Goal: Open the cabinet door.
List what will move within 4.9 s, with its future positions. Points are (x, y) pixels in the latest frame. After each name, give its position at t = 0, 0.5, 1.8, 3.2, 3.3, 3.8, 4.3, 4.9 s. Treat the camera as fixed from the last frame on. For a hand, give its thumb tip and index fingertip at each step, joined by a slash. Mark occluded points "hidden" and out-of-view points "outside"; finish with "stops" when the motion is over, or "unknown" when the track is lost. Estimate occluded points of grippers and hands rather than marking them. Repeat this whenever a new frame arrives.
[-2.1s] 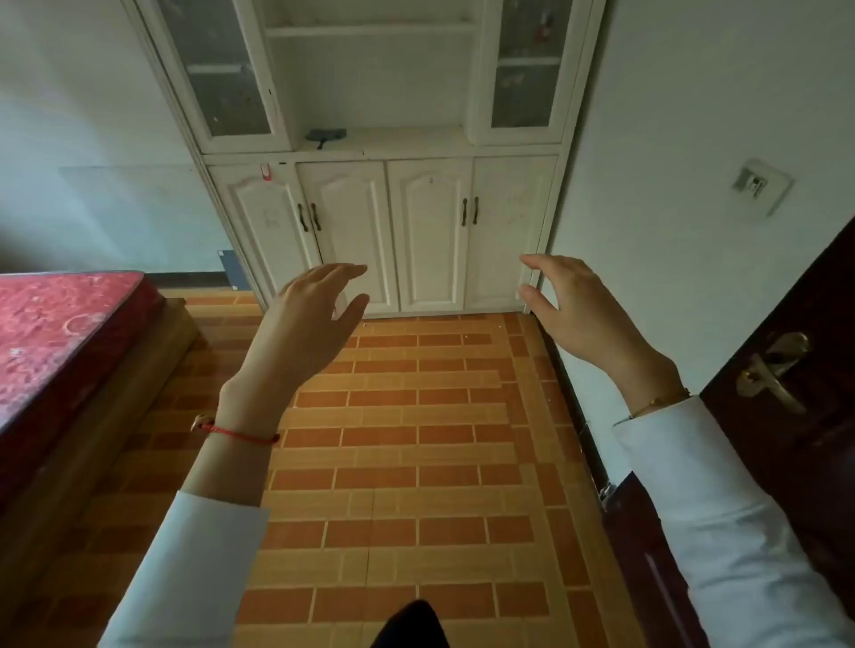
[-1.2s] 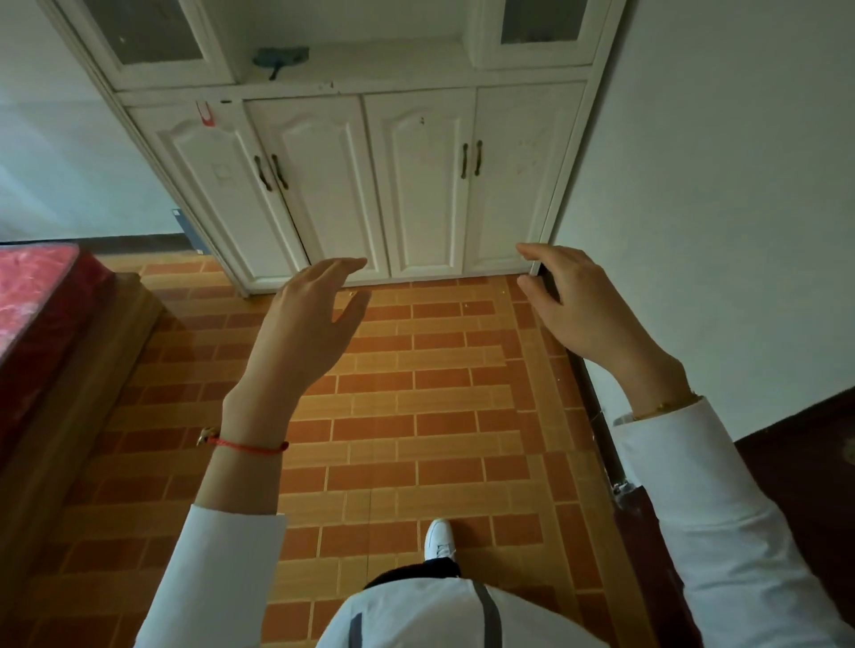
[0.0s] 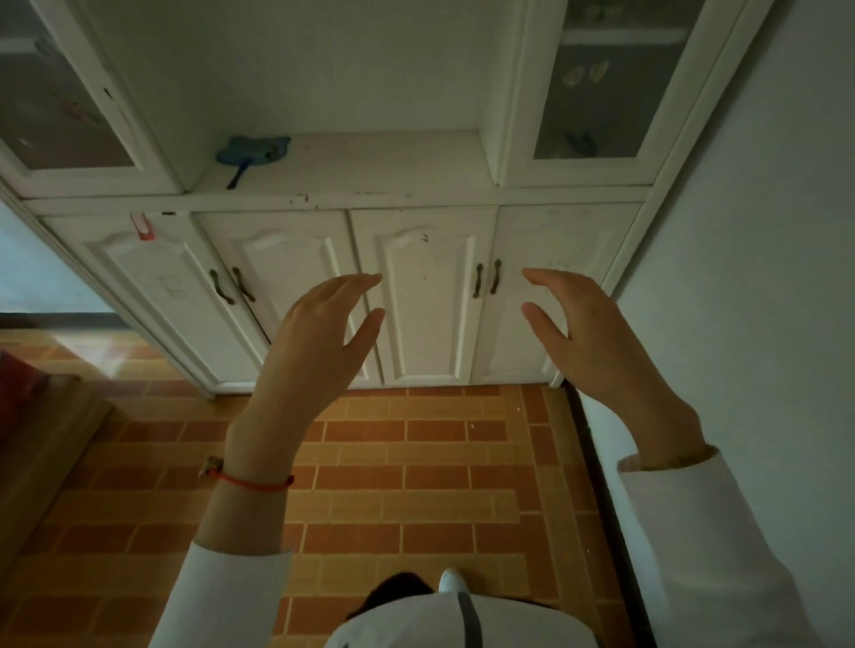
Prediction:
white glass-paned cabinet door: (612, 73) (612, 73) (612, 73) outside outside outside outside outside
left hand: (379, 312)/(378, 273) (396, 209)/(395, 188) (469, 17)/outside outside outside outside outside outside
right hand: (527, 304)/(527, 268) (504, 205)/(506, 184) (537, 16)/outside outside outside outside outside outside

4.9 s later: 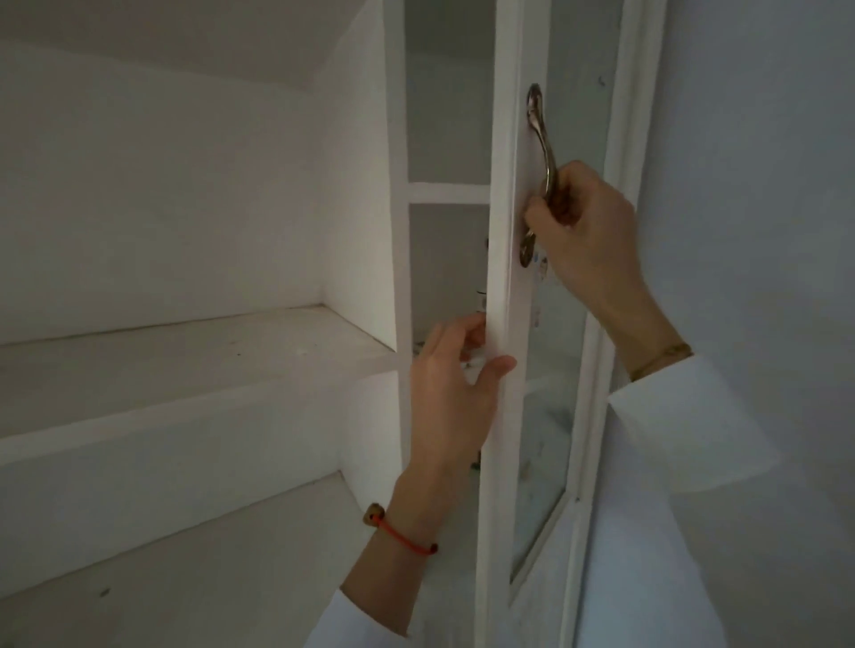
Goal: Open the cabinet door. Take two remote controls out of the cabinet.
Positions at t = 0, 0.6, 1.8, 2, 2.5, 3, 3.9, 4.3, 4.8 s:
white glass-paned cabinet door: (561, 287) (645, 269) (753, 242) (771, 238) (795, 240) (828, 247) outside stops
left hand: (511, 356)/(490, 318) (624, 389)/(593, 322) outside/(852, 338) outside outside outside (751, 355)/(722, 318) (568, 365)/(548, 343) (465, 358)/(448, 343)
right hand: (532, 199)/(542, 206) (623, 221)/(711, 137) outside outside outside outside (829, 274)/(827, 226) (635, 315)/(627, 280) (494, 336)/(487, 316)

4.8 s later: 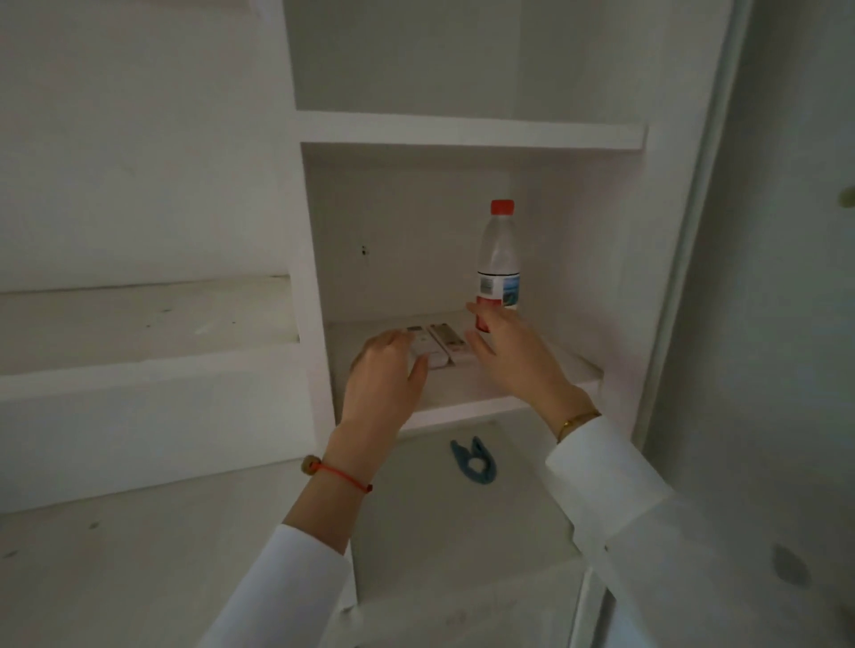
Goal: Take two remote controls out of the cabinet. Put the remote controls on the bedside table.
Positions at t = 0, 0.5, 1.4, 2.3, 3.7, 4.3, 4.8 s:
white remote with display screen: (426, 346) (425, 343) (429, 339) (431, 473) outside hidden hidden
white remote with colorful buttons: (452, 341) (447, 342) (451, 336) (463, 447) outside outside hidden
left hand: (423, 357)/(411, 334) (429, 339)/(404, 341) (435, 347)/(428, 351) (442, 502)/(417, 477) outside unknown
right hand: (468, 332)/(469, 304) (453, 332)/(471, 348) (454, 334)/(455, 338) (478, 472)/(478, 450) outside outside unknown

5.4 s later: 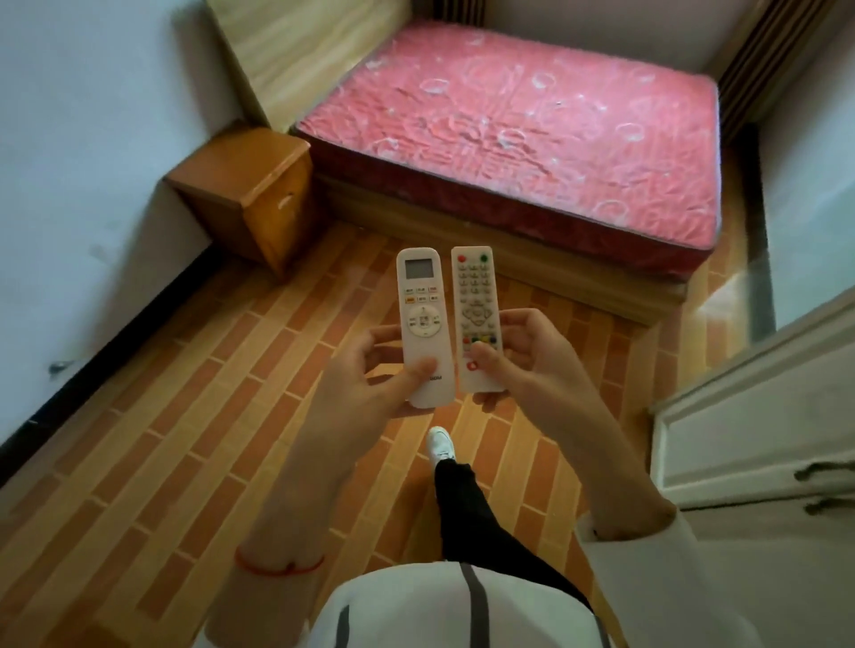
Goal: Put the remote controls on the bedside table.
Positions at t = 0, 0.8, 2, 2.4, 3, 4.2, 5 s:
white remote with display screen: (425, 327) (316, 88) outside outside (177, 72) (219, 165) (218, 158)
white remote with colorful buttons: (477, 318) (350, 76) outside outside (183, 59) (224, 157) (227, 156)
left hand: (436, 357)/(416, 326) (329, 94)/(310, 84) outside outside (184, 66)/(177, 80) (226, 164)/(216, 170) (218, 147)/(208, 151)
right hand: (471, 346)/(485, 327) (352, 87)/(357, 84) outside outside (187, 60)/(190, 64) (229, 159)/(230, 158) (229, 138)/(229, 138)

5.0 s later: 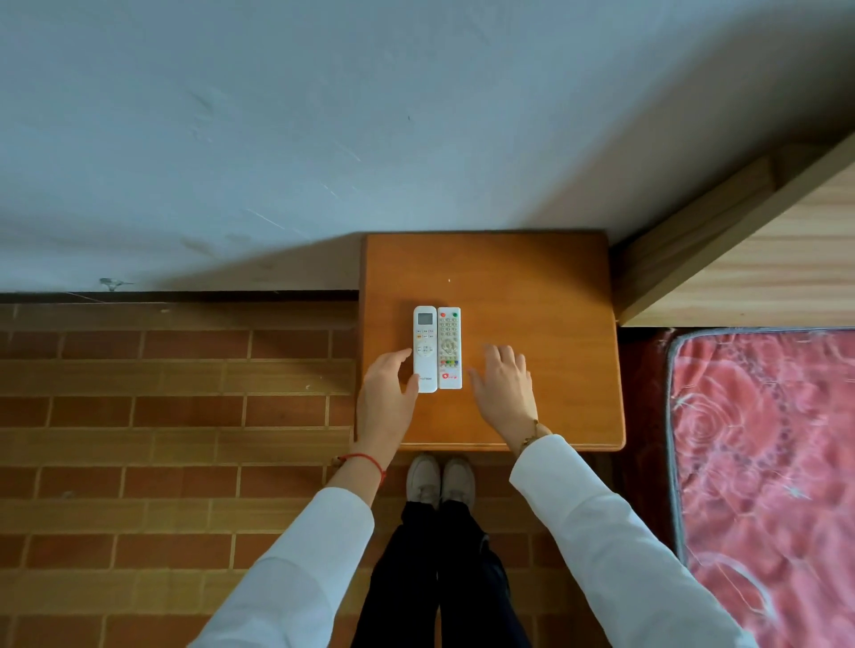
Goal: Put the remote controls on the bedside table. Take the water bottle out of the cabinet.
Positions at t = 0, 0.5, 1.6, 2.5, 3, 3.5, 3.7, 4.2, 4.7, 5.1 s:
left hand: (422, 373)/(408, 348) (379, 395)/(371, 347) outside unknown
right hand: (473, 365)/(485, 346) (536, 377)/(544, 320) outside/(378, 615) unknown

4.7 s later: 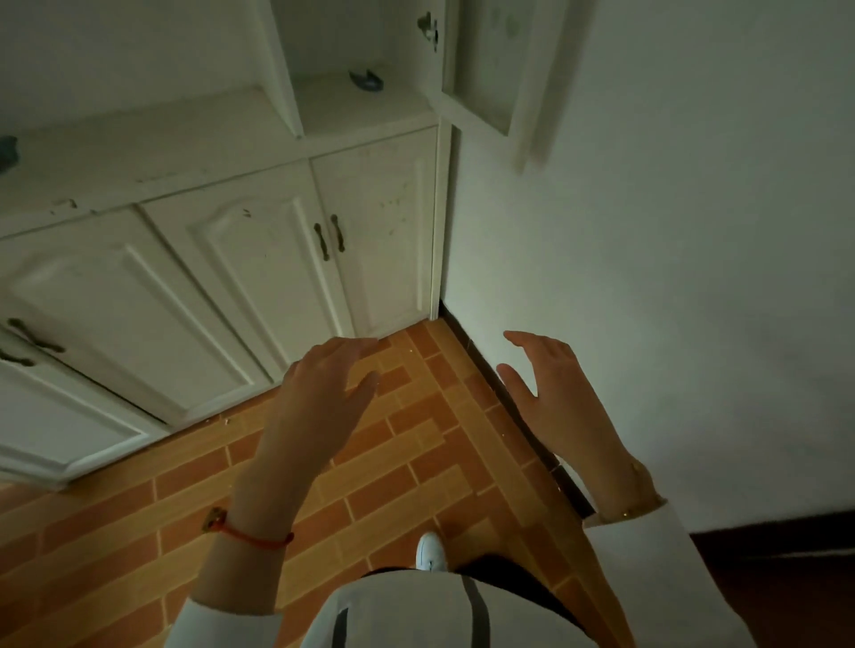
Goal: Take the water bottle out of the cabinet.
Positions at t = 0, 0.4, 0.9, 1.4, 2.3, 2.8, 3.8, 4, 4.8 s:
left hand: (376, 373)/(377, 340) (363, 277)/(360, 254) (361, 160)/(354, 145) (354, 124)/(346, 111) outside outside outside outside outside
right hand: (499, 362)/(506, 332) (459, 270)/(461, 251) (420, 151)/(419, 137) (406, 114)/(403, 101) outside outside outside outside outside

